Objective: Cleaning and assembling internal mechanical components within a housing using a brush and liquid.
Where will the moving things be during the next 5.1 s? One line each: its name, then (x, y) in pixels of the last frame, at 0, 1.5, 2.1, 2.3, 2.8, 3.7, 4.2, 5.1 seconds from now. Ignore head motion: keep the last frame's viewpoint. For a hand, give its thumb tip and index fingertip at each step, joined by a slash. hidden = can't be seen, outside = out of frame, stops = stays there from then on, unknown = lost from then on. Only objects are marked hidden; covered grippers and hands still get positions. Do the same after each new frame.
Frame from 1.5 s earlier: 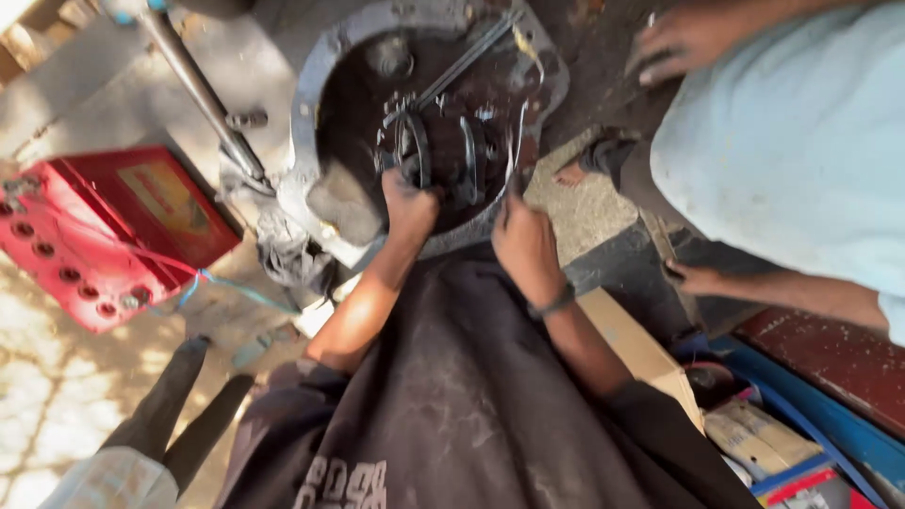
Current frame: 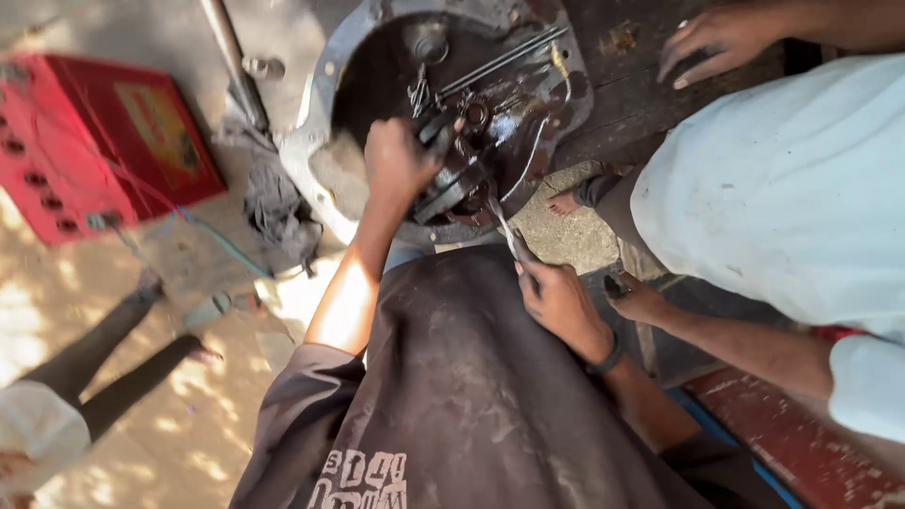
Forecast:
steel crankshaft assembly: (450, 167) (453, 140) (398, 184) stops
dark-handled metal scissors: (508, 235) (488, 215) (520, 238) (499, 213) (506, 232) (395, 305) (287, 208) (254, 219)
teal emery paper strip: hidden hidden (281, 158) (281, 158) (281, 158) (185, 189) (285, 305) (475, 243)
left hand: (457, 128)/(426, 141) (461, 102)/(415, 120) (407, 145)/(347, 120) (338, 226)/(318, 216) (307, 165)/(304, 154) (237, 198)/(221, 205) (305, 310)/(303, 307) (397, 233)/(375, 213)
right hand: (523, 271)/(521, 263) (494, 266)/(492, 239) (538, 264)/(539, 249) (525, 236)/(534, 214) (529, 247)/(543, 216) (418, 313)/(405, 287) (315, 225)/(302, 196) (499, 290)/(496, 268)

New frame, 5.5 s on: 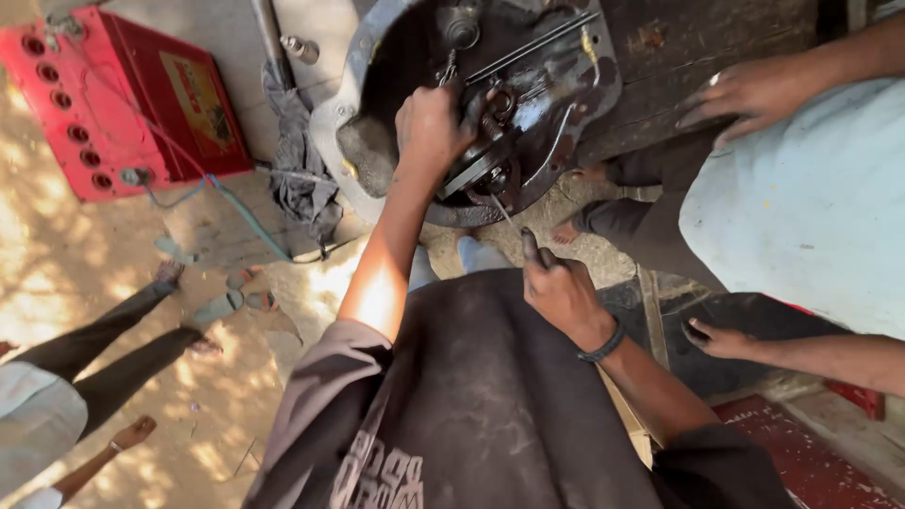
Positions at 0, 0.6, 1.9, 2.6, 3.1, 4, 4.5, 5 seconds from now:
steel crankshaft assembly: (471, 144) (463, 140) (464, 136) (455, 128) (454, 123) (453, 123) (466, 111) (508, 103)
teal emery paper strip: (506, 215) (512, 219) hidden (479, 161) (479, 162) (479, 162) hidden hidden
left hand: (482, 101)/(461, 99) (477, 95)/(454, 88) (478, 90)/(447, 98) (465, 88)/(441, 82) (460, 88)/(441, 83) (459, 85)/(438, 89) (472, 80)/(450, 65) (511, 68)/(507, 54)
right hand: (529, 267)/(526, 231) (531, 258)/(525, 226) (546, 143)/(517, 131) (524, 163)/(507, 144) (522, 141)/(509, 128) (522, 187)/(507, 171) (521, 182)/(505, 153) (537, 161)/(548, 163)

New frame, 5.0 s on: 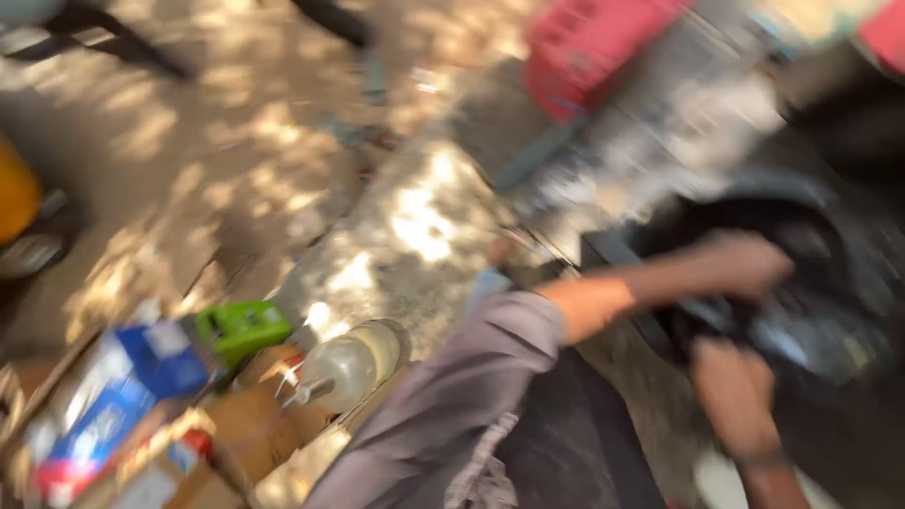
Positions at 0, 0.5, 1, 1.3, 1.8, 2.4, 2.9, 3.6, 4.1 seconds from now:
steel crankshaft assembly: (721, 300) (670, 267) (670, 269) (670, 271) (675, 278) (670, 264) (670, 253) (674, 257) (666, 260)
left hand: (763, 289)/(767, 279) (716, 263)/(688, 242) (724, 270)/(692, 245) (717, 269)/(692, 246) (710, 266)/(702, 250) (719, 260)/(706, 228) (716, 249)/(694, 221) (715, 247)/(693, 226) (703, 252)/(691, 228)
right hand: (702, 353)/(704, 363) (671, 336)/(673, 329) (665, 345)/(668, 339) (680, 335)/(684, 325) (702, 338)/(702, 340) (708, 356)/(712, 330) (704, 337)/(700, 313) (700, 331)/(690, 308) (652, 339)/(656, 335)

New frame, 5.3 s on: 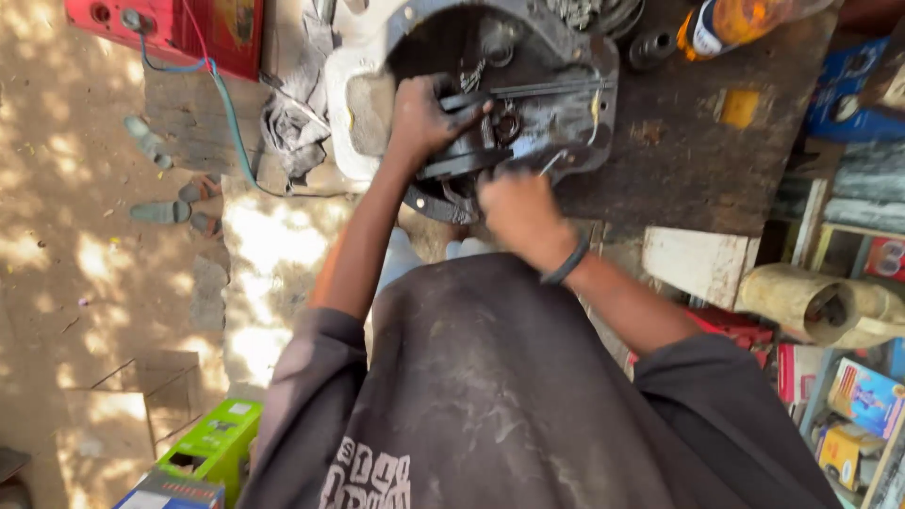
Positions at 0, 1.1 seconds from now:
left hand: (489, 109)/(468, 94) (498, 116)/(496, 96)
right hand: (502, 207)/(498, 202) (487, 229)/(491, 235)

